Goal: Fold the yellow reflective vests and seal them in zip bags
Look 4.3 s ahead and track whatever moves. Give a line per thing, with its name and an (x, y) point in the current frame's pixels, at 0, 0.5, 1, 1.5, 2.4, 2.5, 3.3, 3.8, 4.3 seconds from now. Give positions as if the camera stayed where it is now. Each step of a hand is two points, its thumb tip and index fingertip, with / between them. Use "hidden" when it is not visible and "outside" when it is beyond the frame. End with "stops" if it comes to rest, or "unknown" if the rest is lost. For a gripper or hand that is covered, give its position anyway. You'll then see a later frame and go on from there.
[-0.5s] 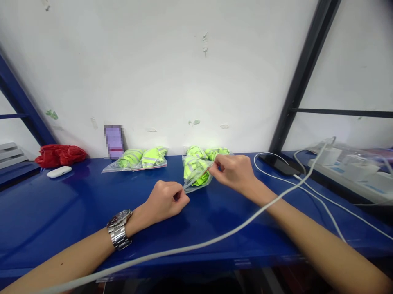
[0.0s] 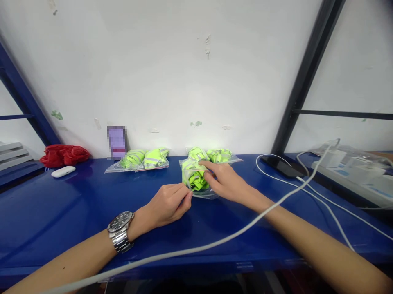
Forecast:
yellow reflective strap vest: (196, 176) (192, 170) (185, 176) (184, 180) (187, 178) (186, 177) (199, 171) (193, 181) (207, 183)
clear plastic zip bag: (197, 179) (196, 169) (189, 175) (188, 180) (190, 178) (190, 177) (149, 156) (158, 144) (175, 154)
left hand: (190, 195)/(187, 204) (168, 160)/(182, 164) (167, 162)/(172, 178) (166, 168)/(165, 181) (168, 168)/(169, 179) (169, 167)/(169, 178) (126, 141)/(129, 151) (133, 121)/(133, 124) (173, 132)/(166, 133)
right hand: (207, 174)/(199, 162) (208, 162)/(209, 159) (202, 170)/(200, 169) (197, 185)/(200, 187) (195, 179)/(194, 177) (195, 177)/(196, 175) (234, 156)/(239, 157) (194, 199)/(191, 185) (223, 185)/(222, 185)

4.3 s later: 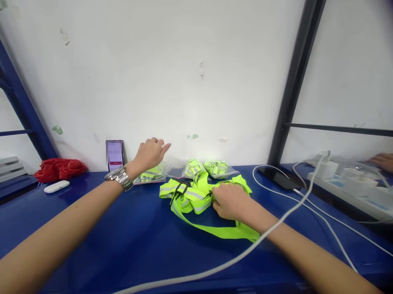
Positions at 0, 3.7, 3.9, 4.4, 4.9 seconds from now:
yellow reflective strap vest: (203, 198) (189, 175) (201, 158) (217, 69) (186, 166)
left hand: (169, 147)/(163, 148) (221, 207)/(218, 188) (238, 196)/(236, 178) (186, 110)/(187, 100) unknown
right hand: (219, 201)/(218, 200) (194, 149)/(186, 142) (192, 117)/(185, 115) (230, 84)/(237, 92) (198, 189)/(197, 185)

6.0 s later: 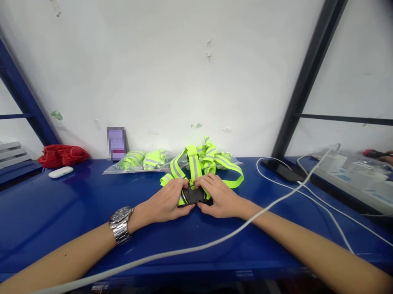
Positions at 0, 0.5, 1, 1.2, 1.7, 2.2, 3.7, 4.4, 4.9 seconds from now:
yellow reflective strap vest: (198, 171) (199, 171) (201, 170) (200, 170) (200, 169) (199, 170) (203, 169) (204, 157) (204, 163)
left hand: (191, 205)/(189, 189) (191, 206)/(192, 187) (185, 200)/(183, 179) (185, 198)/(182, 176) (186, 201)/(186, 180) (189, 212)/(190, 183) unknown
right hand: (201, 204)/(196, 191) (202, 201)/(195, 193) (209, 193)/(203, 185) (207, 194)/(202, 177) (207, 197)/(198, 174) (205, 200)/(195, 174) (206, 179)/(209, 154) (194, 178)/(186, 165) (210, 157)/(211, 150)

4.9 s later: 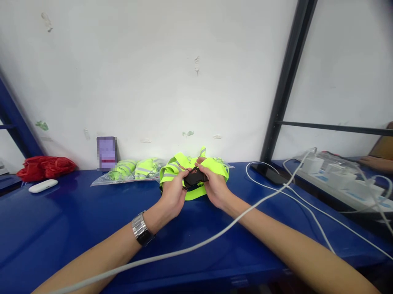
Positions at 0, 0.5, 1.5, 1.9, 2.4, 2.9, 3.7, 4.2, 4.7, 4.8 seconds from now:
yellow reflective strap vest: (194, 171) (191, 173) (186, 179) stops
left hand: (189, 170)/(188, 166) (182, 173)/(181, 173) (177, 196)/(188, 197) (183, 207)/(180, 216) (189, 210)/(184, 217) (188, 207)/(183, 213) (185, 211)/(184, 212) (182, 214)/(179, 212) (185, 209)/(182, 205) (186, 209)/(182, 205)
right hand: (199, 165)/(201, 159) (200, 174)/(198, 171) (194, 202)/(193, 208) (194, 201)/(192, 207) (191, 206)/(194, 208) (198, 205)/(197, 208) (190, 215)/(195, 214) (194, 214)/(194, 214) (195, 204)/(194, 202) (196, 201)/(193, 201)

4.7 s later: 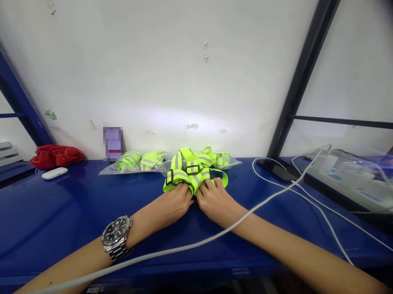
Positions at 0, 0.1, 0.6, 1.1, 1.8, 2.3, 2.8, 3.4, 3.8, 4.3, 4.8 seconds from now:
yellow reflective strap vest: (192, 171) (192, 172) (191, 173) (192, 178) (194, 180) (194, 182) (194, 178) (194, 186) (193, 185) (195, 186) (194, 198)
left hand: (192, 201)/(188, 197) (192, 201)/(188, 196) (183, 200)/(188, 199) (189, 193)/(187, 201) (186, 190)/(184, 194) (193, 205)/(188, 201) (188, 198)/(183, 200) (189, 185)/(183, 196) (188, 184)/(185, 186) (189, 211)/(189, 191) (192, 195)/(183, 204)
right hand: (202, 196)/(200, 194) (202, 193)/(199, 193) (198, 198)/(195, 197) (196, 194)/(199, 202) (195, 191)/(199, 198) (196, 219)/(198, 204) (199, 198)/(201, 201) (199, 189)/(207, 199) (199, 188)/(201, 193) (196, 211)/(197, 193) (200, 192)/(202, 201)

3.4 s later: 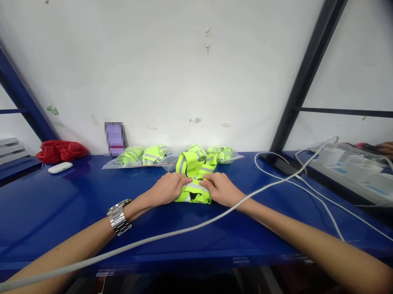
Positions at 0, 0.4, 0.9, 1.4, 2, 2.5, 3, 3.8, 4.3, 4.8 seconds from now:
yellow reflective strap vest: (195, 178) (194, 177) (196, 179) (195, 190) (196, 190) (191, 188) (189, 191) (190, 189) (194, 188) (189, 187)
left hand: (190, 178)/(184, 188) (189, 176)/(186, 179) (190, 202)/(189, 184) (193, 187)/(184, 195) (191, 185)/(185, 190) (181, 202)/(183, 196) (185, 190)/(172, 202) (177, 194)/(185, 185) (189, 186)/(178, 191) (185, 178)/(176, 185)
right hand: (200, 181)/(208, 191) (200, 180)/(202, 185) (197, 202)/(198, 185) (200, 184)/(203, 192) (196, 209)/(197, 190) (203, 193)/(198, 187) (199, 180)/(208, 192) (192, 207)/(195, 187) (193, 178)/(201, 185) (190, 175)/(199, 180)

